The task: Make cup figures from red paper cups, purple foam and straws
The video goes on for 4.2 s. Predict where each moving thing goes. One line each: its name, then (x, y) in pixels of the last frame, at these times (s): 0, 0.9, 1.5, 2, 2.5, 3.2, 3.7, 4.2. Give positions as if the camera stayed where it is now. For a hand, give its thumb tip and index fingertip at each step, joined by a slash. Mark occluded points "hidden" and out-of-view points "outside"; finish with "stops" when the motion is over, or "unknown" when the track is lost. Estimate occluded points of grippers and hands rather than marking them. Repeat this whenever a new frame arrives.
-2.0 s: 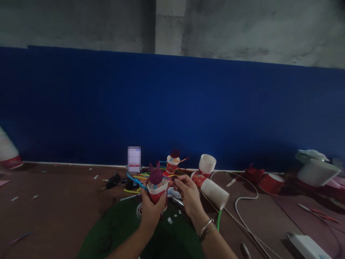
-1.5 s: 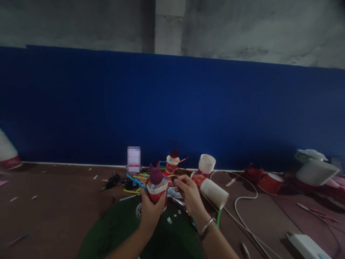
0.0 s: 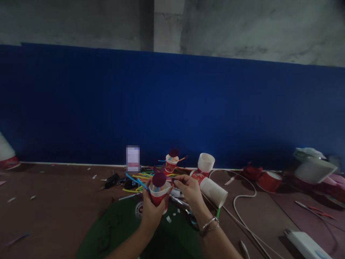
left hand: (166, 192)/(152, 178) (167, 192)/(158, 183) (161, 189)/(155, 187) (142, 179)/(129, 169) (146, 181)/(146, 174) (163, 184)/(167, 186) (164, 186)/(166, 184) (170, 197)/(173, 181)
right hand: (173, 180)/(174, 179) (175, 178)/(174, 172) (163, 234)/(158, 229) (162, 238)/(158, 233) (165, 237)/(159, 229) (165, 194)/(162, 193) (189, 193)/(187, 194) (176, 189)/(172, 186)

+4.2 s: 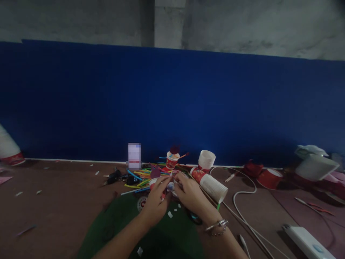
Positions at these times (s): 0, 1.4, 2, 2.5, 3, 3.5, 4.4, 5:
left hand: (171, 192)/(174, 177) (159, 176)/(162, 178) (163, 179)/(168, 182) (156, 173)/(164, 171) (159, 177)/(163, 172) (166, 180)/(167, 177) (165, 181)/(165, 186) (165, 184)/(167, 188)
right hand: (177, 184)/(173, 182) (188, 179)/(185, 182) (171, 180)/(171, 183) (167, 188)/(164, 191) (170, 192)/(164, 192) (169, 182)/(168, 186) (170, 180)/(168, 181) (169, 183)/(164, 186)

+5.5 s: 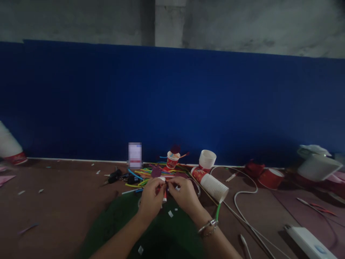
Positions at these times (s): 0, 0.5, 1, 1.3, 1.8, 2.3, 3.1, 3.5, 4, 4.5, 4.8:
small purple foam piece: (167, 183) (167, 183) (166, 184) (169, 183) (167, 183) (167, 184) (175, 175) (158, 195) (162, 192) (161, 184) (162, 182)
left hand: (164, 184)/(167, 189) (165, 184)/(166, 190) (166, 184)/(167, 190) (164, 184)/(165, 188) (164, 182)/(162, 188) (166, 180)/(164, 184) (139, 189)/(139, 185) (144, 189)/(147, 188) (147, 195)/(151, 182) (161, 181)/(159, 181) (162, 183)/(165, 182)
right hand: (170, 183)/(165, 185) (169, 185)/(165, 188) (170, 185)/(165, 187) (173, 181)/(169, 184) (172, 184)/(168, 184) (168, 184)/(170, 186) (175, 178)/(177, 174) (160, 192)/(159, 193) (164, 189)/(164, 190) (162, 185)/(164, 182) (165, 182)/(166, 183)

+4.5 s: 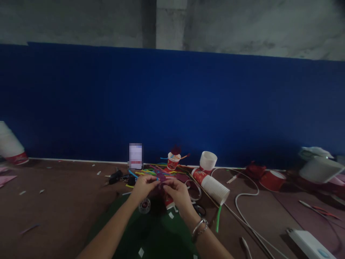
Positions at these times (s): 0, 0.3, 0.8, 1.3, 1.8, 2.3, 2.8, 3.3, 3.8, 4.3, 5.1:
red paper cup figure with purple foam head and straw arms: (168, 196) (169, 196) (169, 197) (168, 197) (166, 192) (162, 187) (161, 187) (160, 189) (164, 197) (167, 201) (165, 196)
small purple foam piece: (162, 186) (163, 184) (164, 183) (164, 182) (153, 178) hidden hidden hidden hidden hidden hidden
left hand: (161, 182)/(160, 182) (162, 184)/(165, 183) (163, 186)/(166, 185) (165, 183)/(166, 184) (157, 178)/(155, 186) (152, 172)/(152, 177) (152, 172)/(153, 177) (151, 172)/(151, 175) (159, 179)/(160, 181) (163, 180)/(164, 183) (173, 194)/(169, 175)
right hand: (163, 186)/(164, 184) (165, 183)/(166, 184) (166, 183)/(168, 181) (165, 183)/(166, 182) (162, 201)/(171, 199) (163, 194)/(169, 182) (162, 194)/(168, 182) (177, 173)/(172, 177) (171, 179)/(169, 184) (174, 179)/(174, 185) (174, 175)/(173, 179)

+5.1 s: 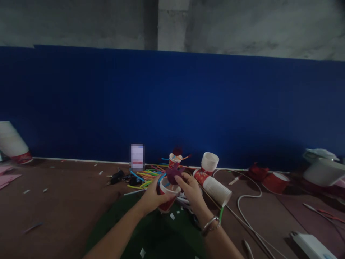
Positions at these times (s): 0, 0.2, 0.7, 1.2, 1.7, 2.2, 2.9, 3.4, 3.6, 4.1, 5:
red paper cup figure with purple foam head and straw arms: (168, 196) (167, 197) (168, 198) (165, 190) (172, 184) (170, 186) (169, 186) (168, 185) stops
left hand: (174, 194)/(170, 176) (173, 194)/(169, 175) (175, 194)/(165, 170) (167, 183)/(159, 167) (157, 173)/(157, 174) (159, 175)/(157, 178) (158, 173)/(157, 176) (157, 172)/(156, 176) (156, 173)/(156, 177) (158, 173)/(159, 177) (157, 174)/(157, 174)
right hand: (175, 176)/(175, 180) (174, 179)/(172, 179) (175, 179)/(174, 177) (176, 175)/(173, 169) (171, 187)/(173, 172) (170, 194)/(171, 169) (170, 195)/(170, 170) (169, 195)/(170, 170) (169, 197)/(169, 170) (169, 197)/(169, 169) (163, 189)/(167, 171)

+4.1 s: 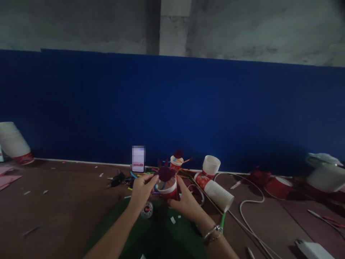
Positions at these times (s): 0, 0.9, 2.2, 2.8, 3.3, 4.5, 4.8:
left hand: (159, 176)/(160, 180) (158, 177)/(158, 177) (158, 175)/(155, 168) (170, 187)/(165, 179) unknown
right hand: (170, 201)/(170, 172) (164, 193)/(168, 174) (168, 185)/(172, 171) (173, 181)/(170, 172) (166, 193)/(166, 186) (170, 191)/(173, 190) (178, 181)/(177, 180)

